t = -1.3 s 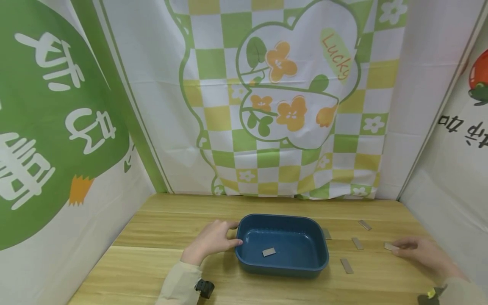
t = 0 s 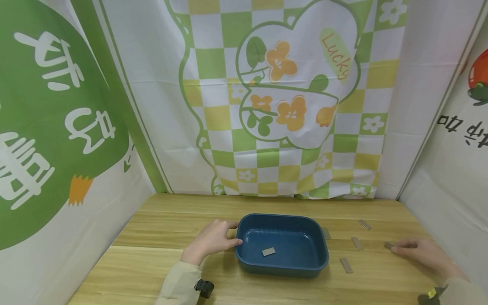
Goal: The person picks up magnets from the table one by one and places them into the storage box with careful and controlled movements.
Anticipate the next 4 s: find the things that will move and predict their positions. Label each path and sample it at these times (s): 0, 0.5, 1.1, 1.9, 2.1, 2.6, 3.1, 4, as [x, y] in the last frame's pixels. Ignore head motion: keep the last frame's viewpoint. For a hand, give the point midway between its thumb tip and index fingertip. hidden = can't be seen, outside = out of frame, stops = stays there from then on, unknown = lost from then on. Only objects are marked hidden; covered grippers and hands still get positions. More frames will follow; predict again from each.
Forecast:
small rectangular silver magnet: [390, 246] [391, 245] [392, 246] [390, 243] [388, 241] [381, 238] [375, 236] [366, 233]
right hand: [384, 245] [383, 245] [385, 244] [381, 242] [379, 241] [375, 237] [369, 235] [360, 231]

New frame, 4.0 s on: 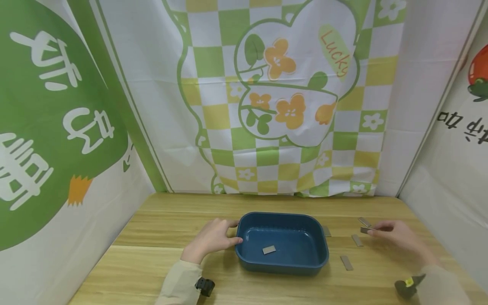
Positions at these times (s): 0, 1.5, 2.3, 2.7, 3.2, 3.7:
small rectangular silver magnet: [366, 230] [349, 226] [335, 219] [328, 217] [321, 217] [314, 215]
right hand: [360, 229] [343, 223] [329, 217] [322, 215] [315, 215] [309, 214]

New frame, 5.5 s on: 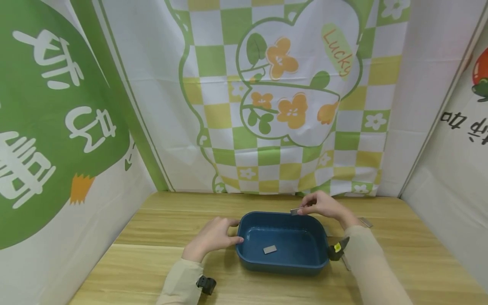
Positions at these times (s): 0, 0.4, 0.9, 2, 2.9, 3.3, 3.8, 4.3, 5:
small rectangular silver magnet: [296, 212] [291, 213] [286, 215] [281, 220] [283, 235] [282, 241] stops
right hand: [291, 210] [286, 210] [281, 213] [276, 218] [275, 222] [277, 215] [280, 212] [283, 209] [296, 204]

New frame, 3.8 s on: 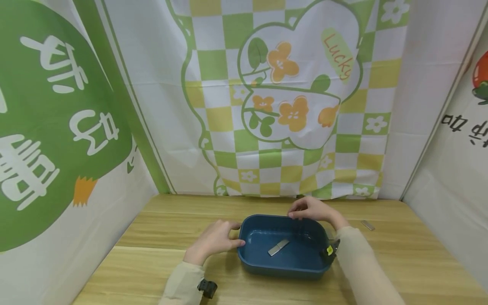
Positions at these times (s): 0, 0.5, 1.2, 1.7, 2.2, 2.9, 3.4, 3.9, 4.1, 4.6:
right hand: [281, 214] [285, 211] [297, 206] [309, 206] [317, 208] [330, 211] [338, 213] [344, 214] [346, 215] [351, 217]

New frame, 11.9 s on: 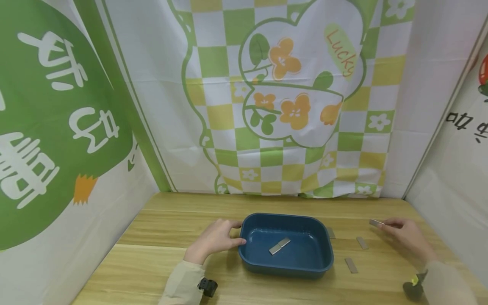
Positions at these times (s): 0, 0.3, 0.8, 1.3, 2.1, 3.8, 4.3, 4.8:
small rectangular silver magnet: [376, 223] [376, 223] [376, 223] [371, 223] [362, 224] [345, 220] [338, 219] [330, 216]
right hand: [369, 223] [369, 223] [369, 223] [364, 222] [356, 222] [340, 217] [333, 216] [325, 214]

